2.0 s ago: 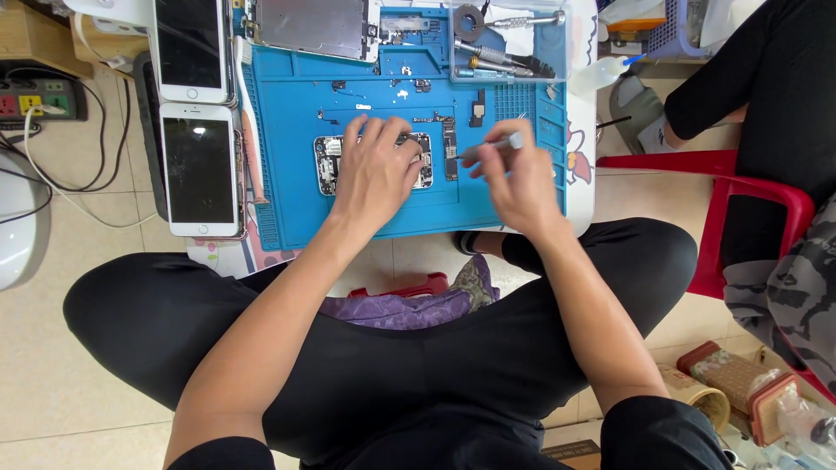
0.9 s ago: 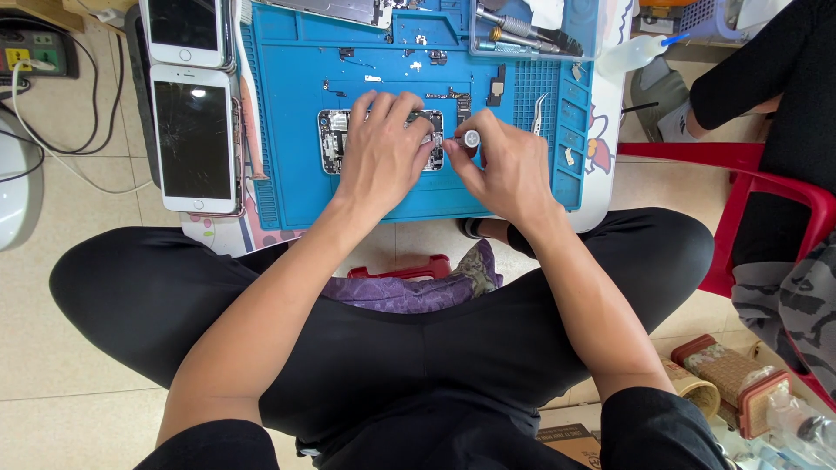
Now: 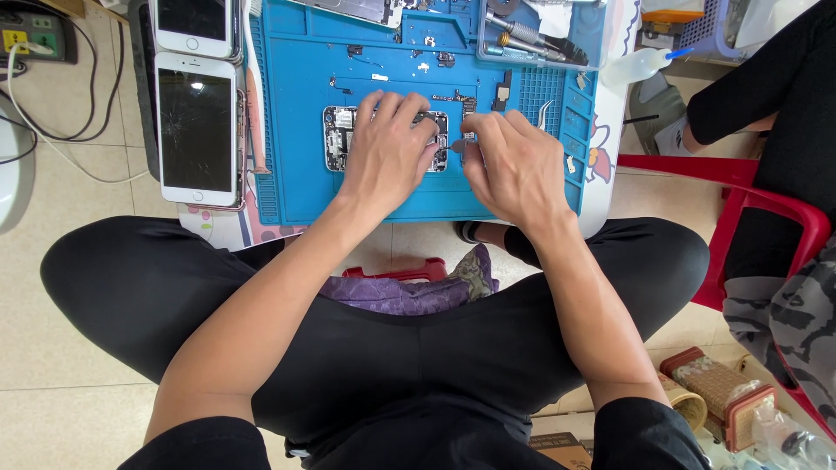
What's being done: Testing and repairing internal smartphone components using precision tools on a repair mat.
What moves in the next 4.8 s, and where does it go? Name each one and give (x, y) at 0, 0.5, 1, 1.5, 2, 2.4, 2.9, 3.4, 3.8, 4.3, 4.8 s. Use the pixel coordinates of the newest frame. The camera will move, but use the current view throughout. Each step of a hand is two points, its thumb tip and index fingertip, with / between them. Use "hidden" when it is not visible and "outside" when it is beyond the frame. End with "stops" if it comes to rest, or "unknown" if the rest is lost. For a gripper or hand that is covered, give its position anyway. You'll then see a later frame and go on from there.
gray precision screwdriver: (462, 142) (472, 138) (472, 142) (471, 144) (492, 135) (499, 129) (557, 18) (551, 22) stops
curved metal tweezers: (543, 117) (543, 117) (543, 117) (543, 117) (543, 117) (543, 117) (543, 117) (543, 117) (582, 140) (619, 164) (615, 156)
left hand: (432, 145)/(430, 138) (433, 147)/(430, 136) (433, 148)/(429, 136) (432, 148)/(429, 137) (440, 150)/(437, 139) (445, 143)/(442, 144) (444, 130)/(441, 123) (452, 118)/(446, 121) (458, 124)/(455, 128) (463, 131)/(461, 133) (459, 131)/(463, 135)
right hand: (471, 142)/(463, 128) (468, 138)/(465, 129) (462, 142)/(467, 129) (465, 151)/(462, 132) (481, 138)/(489, 118) (489, 130)/(504, 110) (551, 22)/(553, 9) (555, 94)/(562, 94) (549, 132)/(556, 129) (525, 149)/(559, 133) (514, 161)/(512, 153)

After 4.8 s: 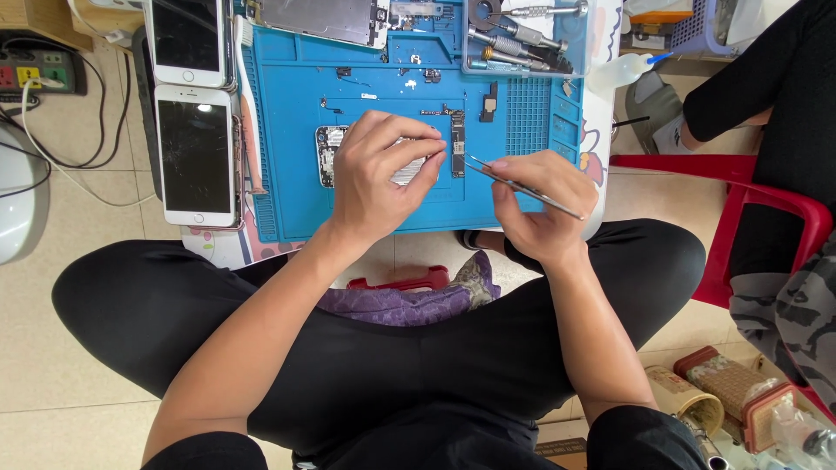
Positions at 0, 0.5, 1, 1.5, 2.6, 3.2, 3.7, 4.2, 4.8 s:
curved metal tweezers: (525, 189) (490, 189) (487, 191) (427, 225) (398, 247) (400, 250) (455, 254) (511, 179) (510, 144)
left hand: (440, 147)/(444, 151) (439, 150)/(444, 154) (440, 152)/(444, 157) (410, 167)/(410, 133) (414, 178)/(418, 144) (414, 179)/(417, 146) (415, 177)/(422, 149) (424, 167)/(422, 151) (420, 164)/(420, 150)
right hand: (492, 175)/(490, 167) (480, 171)/(468, 169) (478, 170)/(467, 168) (441, 202)/(432, 200) (404, 226)/(398, 225) (406, 226)/(398, 227) (485, 172)/(473, 172) (527, 185)/(522, 148) (531, 38)/(539, 31)

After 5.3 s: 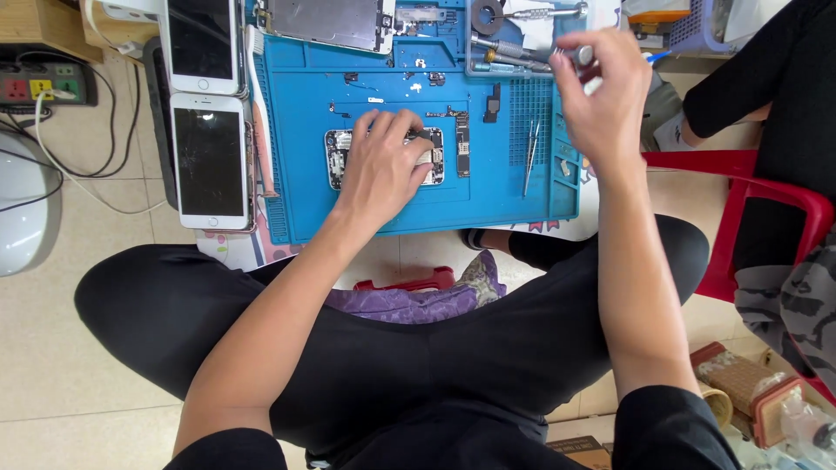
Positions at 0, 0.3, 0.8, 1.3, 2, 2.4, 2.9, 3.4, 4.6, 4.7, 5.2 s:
gray precision screwdriver: (575, 56) (492, 149) (477, 136) (464, 141) (460, 144) (448, 143) stops
right hand: (557, 54)/(558, 49) (484, 145)/(485, 144) (458, 143)/(464, 133) (452, 150)/(455, 138) (445, 145)/(451, 124) (442, 142)/(444, 137) (455, 137)/(449, 130) (457, 135)/(452, 131) (465, 136)/(456, 131) (465, 136)/(456, 131) (459, 140)/(454, 134)

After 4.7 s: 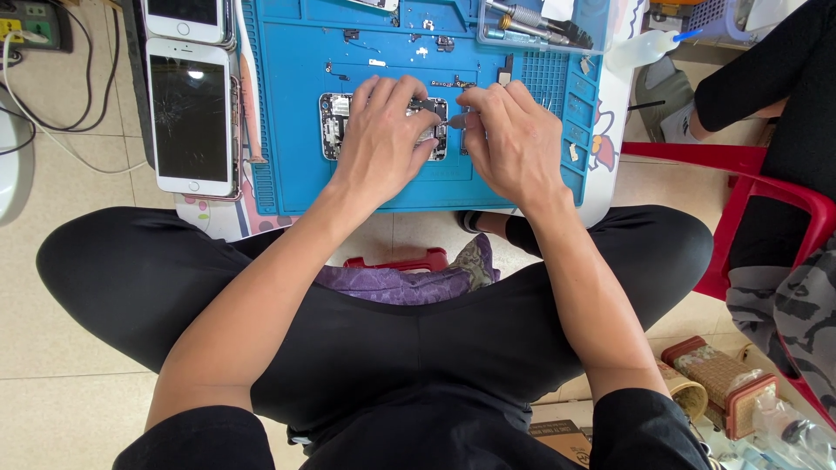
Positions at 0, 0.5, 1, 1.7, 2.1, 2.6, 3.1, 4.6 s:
gray precision screwdriver: (458, 121) (457, 122) (468, 121) (557, 8) (551, 7) stops
curved metal tweezers: (555, 107) (555, 107) (555, 107) (555, 107) (555, 107) (544, 144) (536, 153) (476, 122)
right hand: (475, 109)/(466, 102) (468, 114)/(462, 106) (491, 114)/(475, 104) (574, 24)/(567, 18) (581, 25)/(564, 26) (537, 136)/(542, 123) (540, 142)/(537, 126) (462, 125)/(467, 120)

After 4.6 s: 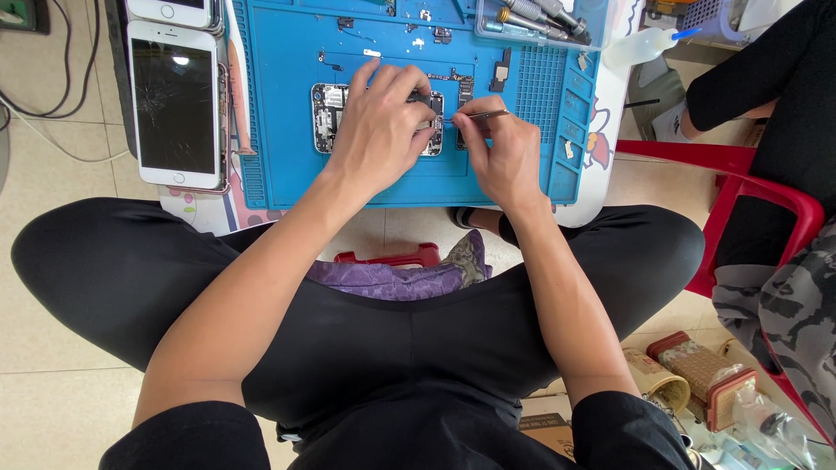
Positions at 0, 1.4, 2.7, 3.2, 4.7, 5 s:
curved metal tweezers: (479, 116) (489, 111) (508, 106) (539, 106) (521, 138) (518, 141)
left hand: (435, 133)/(429, 118) (435, 128)/(429, 117) (441, 117)/(441, 117) (459, 114)/(448, 115) (449, 116)/(453, 117) (448, 115)/(454, 118)
right hand: (458, 118)/(464, 114) (470, 110)/(465, 121) (485, 103)/(478, 113) (520, 102)/(516, 101) (490, 124)/(488, 126) (490, 127)/(485, 129)

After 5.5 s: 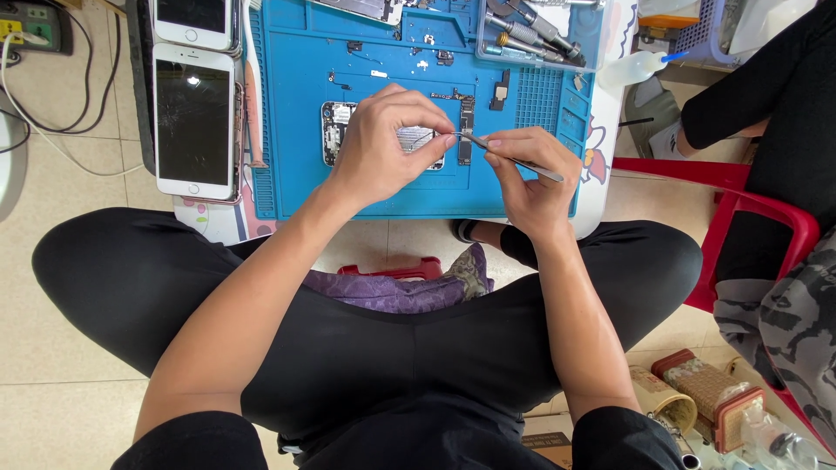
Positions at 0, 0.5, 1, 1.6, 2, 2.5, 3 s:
curved metal tweezers: (516, 159) (514, 165) (510, 162) (441, 205) stops
left hand: (458, 135)/(452, 139) (454, 142)/(452, 141) (455, 150)/(449, 148) (421, 167)/(427, 131) stops
right hand: (488, 149)/(491, 149) (485, 153)/(488, 153) (488, 155)/(488, 153) (420, 206)/(415, 202) stops

